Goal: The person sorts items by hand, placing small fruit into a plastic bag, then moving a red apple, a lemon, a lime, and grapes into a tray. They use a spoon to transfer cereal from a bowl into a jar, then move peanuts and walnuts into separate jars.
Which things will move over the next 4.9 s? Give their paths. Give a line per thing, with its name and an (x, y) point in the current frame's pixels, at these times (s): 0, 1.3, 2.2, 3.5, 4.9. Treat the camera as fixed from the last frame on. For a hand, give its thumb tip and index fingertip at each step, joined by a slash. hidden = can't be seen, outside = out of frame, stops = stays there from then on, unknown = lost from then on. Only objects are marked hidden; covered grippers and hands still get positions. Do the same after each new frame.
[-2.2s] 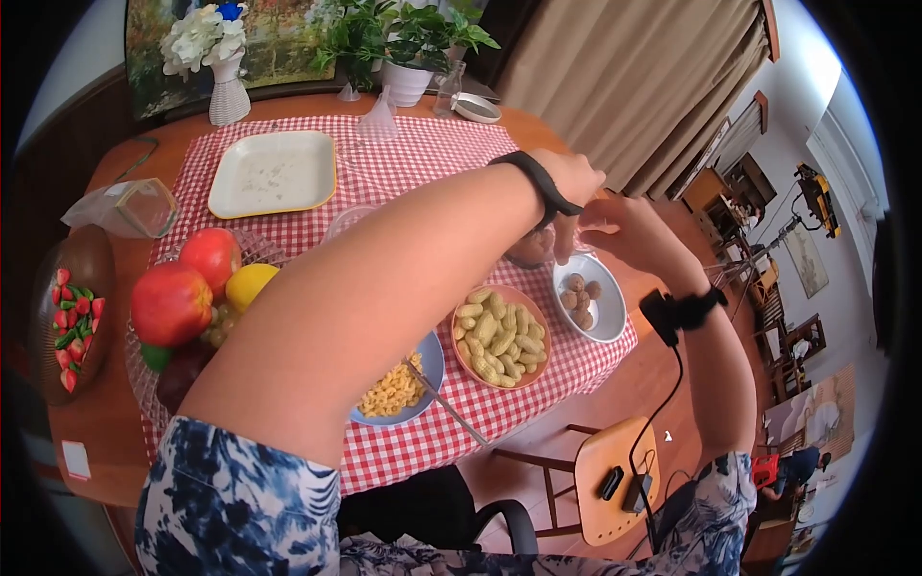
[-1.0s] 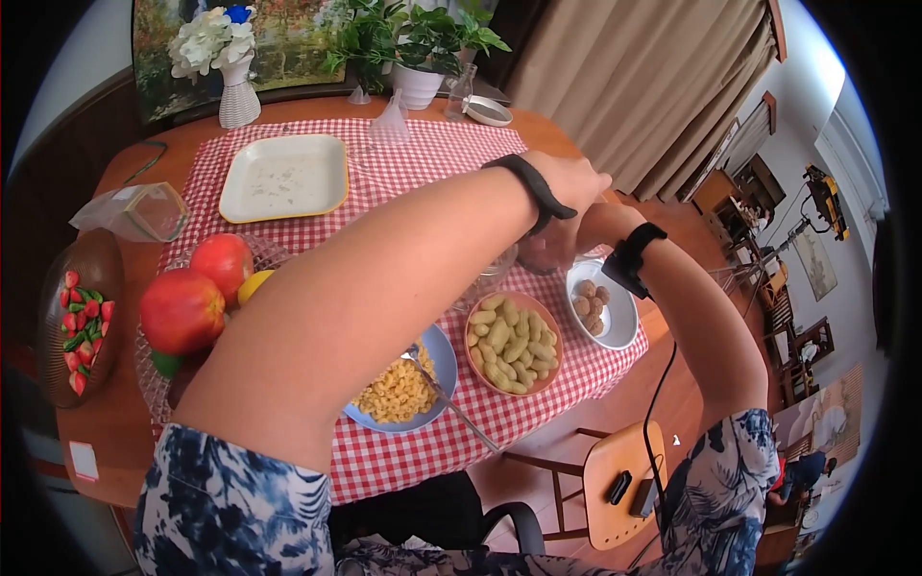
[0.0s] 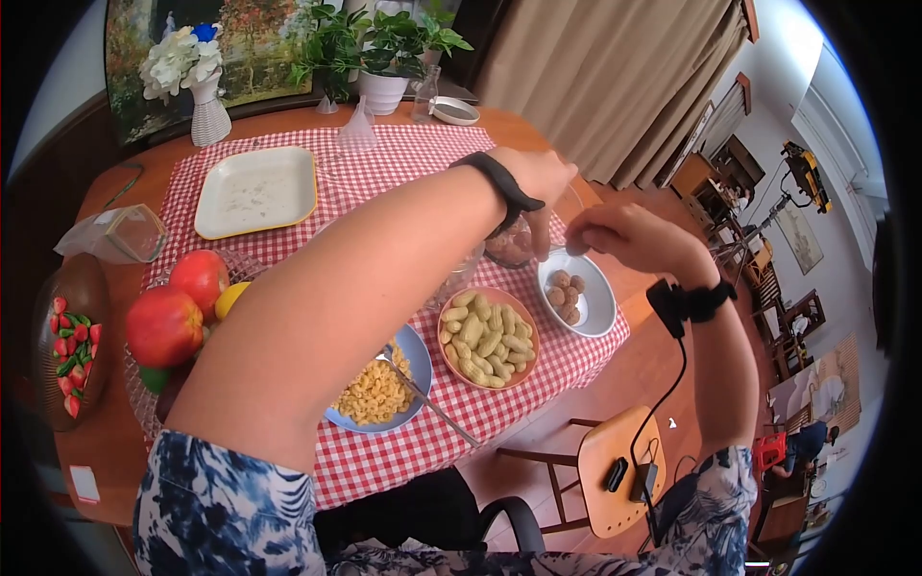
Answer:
small handful of brown walnuts: (585, 239) (582, 308) stops
left hand: (533, 251)/(555, 178) (536, 252)/(558, 189) (534, 253)/(553, 190) (540, 255)/(560, 192) (530, 244)/(538, 186)
right hand: (589, 237)/(573, 235) (514, 232)/(505, 216) (534, 245)/(525, 232) (536, 240)/(527, 223) (544, 226)/(533, 215)

